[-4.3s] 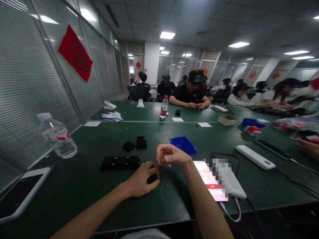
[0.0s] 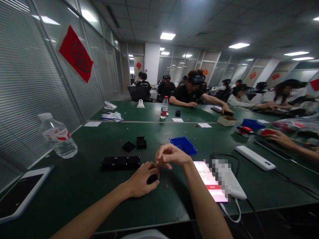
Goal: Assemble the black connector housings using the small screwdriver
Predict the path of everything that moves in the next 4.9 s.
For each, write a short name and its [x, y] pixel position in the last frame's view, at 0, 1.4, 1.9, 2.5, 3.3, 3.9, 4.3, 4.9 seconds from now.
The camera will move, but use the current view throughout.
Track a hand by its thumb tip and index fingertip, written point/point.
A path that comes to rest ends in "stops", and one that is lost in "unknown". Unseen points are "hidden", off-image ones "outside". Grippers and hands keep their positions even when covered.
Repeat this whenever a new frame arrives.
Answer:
right hand: [163, 158]/[158, 158] [163, 166]/[164, 156] [162, 163]/[165, 152] [163, 155]/[157, 154] [161, 164]/[160, 156] [160, 165]/[161, 156] [161, 164]/[163, 154] [168, 166]/[163, 162]

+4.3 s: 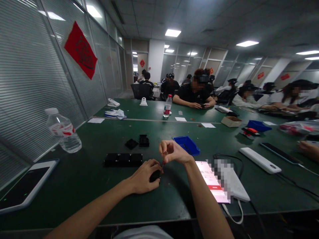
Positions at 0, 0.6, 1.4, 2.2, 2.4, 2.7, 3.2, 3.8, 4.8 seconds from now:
right hand: [165, 163]/[166, 152] [172, 164]/[166, 160] [172, 161]/[166, 157] [165, 146]/[163, 153] [166, 149]/[164, 154] [166, 148]/[163, 153] [164, 147]/[163, 149] [167, 151]/[166, 154] [171, 156]/[169, 159]

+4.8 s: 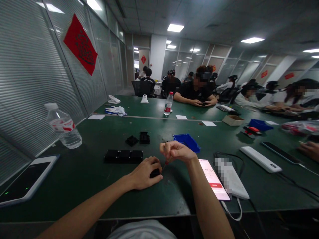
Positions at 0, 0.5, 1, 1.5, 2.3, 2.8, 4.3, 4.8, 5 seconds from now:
right hand: [172, 153]/[170, 157] [167, 147]/[164, 151] [171, 153]/[166, 158] [168, 145]/[163, 152] [170, 150]/[165, 153] [175, 156]/[170, 157] [172, 147]/[167, 153] [173, 155]/[165, 156] [173, 153]/[162, 152]

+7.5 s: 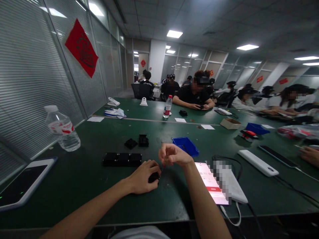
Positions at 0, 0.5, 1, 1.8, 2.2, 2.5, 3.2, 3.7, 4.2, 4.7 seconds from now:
small screwdriver: [164, 161] [164, 161] [164, 162] [166, 162] [167, 162] [165, 161] [165, 161] [166, 160] [166, 158] [165, 145]
right hand: [171, 157]/[165, 157] [167, 153]/[160, 156] [168, 158]/[164, 156] [173, 161]/[167, 160] [169, 155]/[161, 162] [172, 158]/[166, 160] [169, 148]/[159, 155] [167, 149]/[160, 155] [176, 143]/[167, 145] [164, 140]/[164, 139]

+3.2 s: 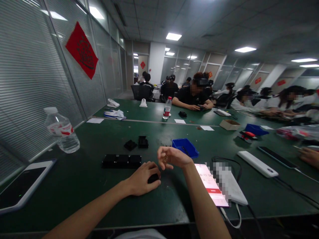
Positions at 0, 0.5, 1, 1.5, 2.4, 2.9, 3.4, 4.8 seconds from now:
small screwdriver: [165, 163] [165, 162] [165, 160] [165, 146] [159, 150] stops
black connector housing: [153, 177] [153, 178] [153, 177] [153, 177] [152, 176] [154, 177] [154, 177] [110, 172]
left hand: [159, 182]/[160, 179] [159, 182]/[159, 180] [160, 182]/[160, 180] [159, 182]/[159, 181] [158, 182]/[164, 167] [159, 181]/[164, 170] [159, 181]/[163, 168] [157, 185]/[165, 177]
right hand: [169, 150]/[159, 157] [166, 151]/[160, 156] [176, 144]/[166, 147] [164, 141]/[164, 140] [158, 155]/[155, 155] [162, 185]/[150, 172] [159, 180]/[152, 171] [109, 181]/[111, 166]

